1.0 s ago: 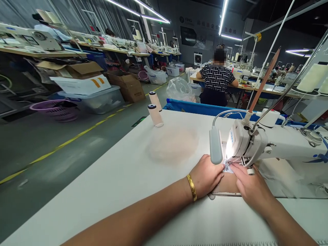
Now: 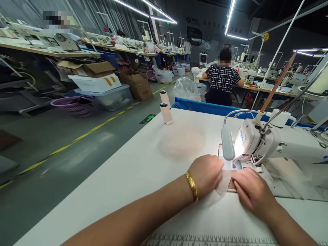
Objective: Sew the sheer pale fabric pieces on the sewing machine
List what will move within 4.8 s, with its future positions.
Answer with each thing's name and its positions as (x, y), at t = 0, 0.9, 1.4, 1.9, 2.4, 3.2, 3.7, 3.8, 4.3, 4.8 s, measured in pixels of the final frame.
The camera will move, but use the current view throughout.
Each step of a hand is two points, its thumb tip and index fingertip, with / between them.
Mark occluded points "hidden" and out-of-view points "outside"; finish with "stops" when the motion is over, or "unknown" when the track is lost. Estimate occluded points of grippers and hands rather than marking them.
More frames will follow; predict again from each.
sheer pale fabric piece: (223, 182) (228, 190) (231, 190) (234, 190) (235, 191) (233, 191) (232, 189) (232, 187) (231, 181) (232, 180)
left hand: (218, 175)/(216, 175) (232, 177)/(230, 172) (232, 173)/(231, 178) (233, 177)/(228, 183) (234, 182)/(230, 185) (232, 178)/(231, 182) (229, 173)/(229, 177) (230, 174)/(230, 182) (230, 171)/(233, 176) (229, 171)/(231, 174)
right hand: (239, 182)/(230, 176) (236, 179)/(238, 184) (237, 180)/(236, 182) (238, 178)/(237, 182) (239, 178)/(240, 185) (239, 176)/(239, 184) (238, 174)/(238, 178) (238, 174)/(237, 180) (241, 174)/(234, 174) (243, 174)/(235, 172)

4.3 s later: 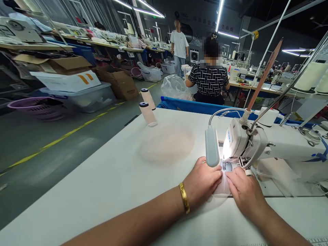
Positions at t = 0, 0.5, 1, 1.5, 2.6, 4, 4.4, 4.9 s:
sheer pale fabric piece: (222, 186) (222, 185) (224, 178) (227, 172) (223, 179) (228, 181) (225, 177) (226, 178)
left hand: (220, 175)/(224, 180) (219, 175)/(221, 178) (216, 180)/(217, 185) (218, 175)/(220, 182) (218, 183)/(217, 189) (223, 197)/(215, 186) (218, 185)/(219, 186) (219, 187)/(220, 190)
right hand: (232, 177)/(226, 178) (234, 178)/(226, 176) (232, 180)/(226, 185) (232, 175)/(230, 179) (236, 183)/(225, 185) (246, 174)/(237, 175) (236, 185)/(228, 190) (236, 184)/(226, 186)

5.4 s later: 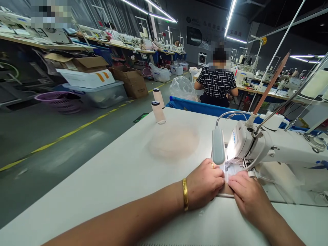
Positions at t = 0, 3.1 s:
right hand: (237, 186)/(227, 188) (241, 228)/(238, 224)

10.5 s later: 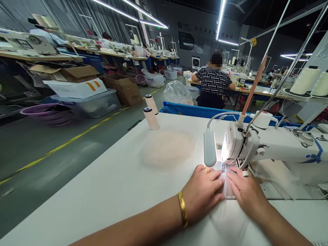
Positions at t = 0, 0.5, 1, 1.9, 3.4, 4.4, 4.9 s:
sheer pale fabric piece: (227, 194) (226, 184) (227, 174) (226, 187) (227, 180) (225, 181) (225, 176)
left hand: (222, 198)/(223, 186) (216, 186)/(218, 190) (217, 179)/(218, 183) (224, 191)/(222, 196) (221, 183)/(222, 190) unknown
right hand: (235, 180)/(226, 176) (231, 192)/(227, 196) (235, 173)/(230, 178) (230, 192)/(232, 202) (231, 186)/(229, 193) (230, 188)/(226, 190) (230, 183)/(225, 181)

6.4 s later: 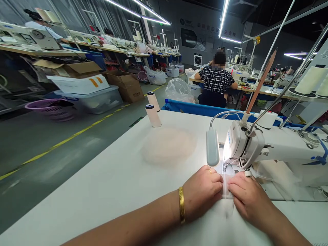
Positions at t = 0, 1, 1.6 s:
sheer pale fabric piece: (226, 188) (225, 182) (226, 174)
left hand: (220, 194)/(219, 195) (218, 197)/(218, 205) (218, 182)/(221, 186)
right hand: (236, 192)/(228, 195) (233, 196)/(226, 200) (238, 185)/(226, 181)

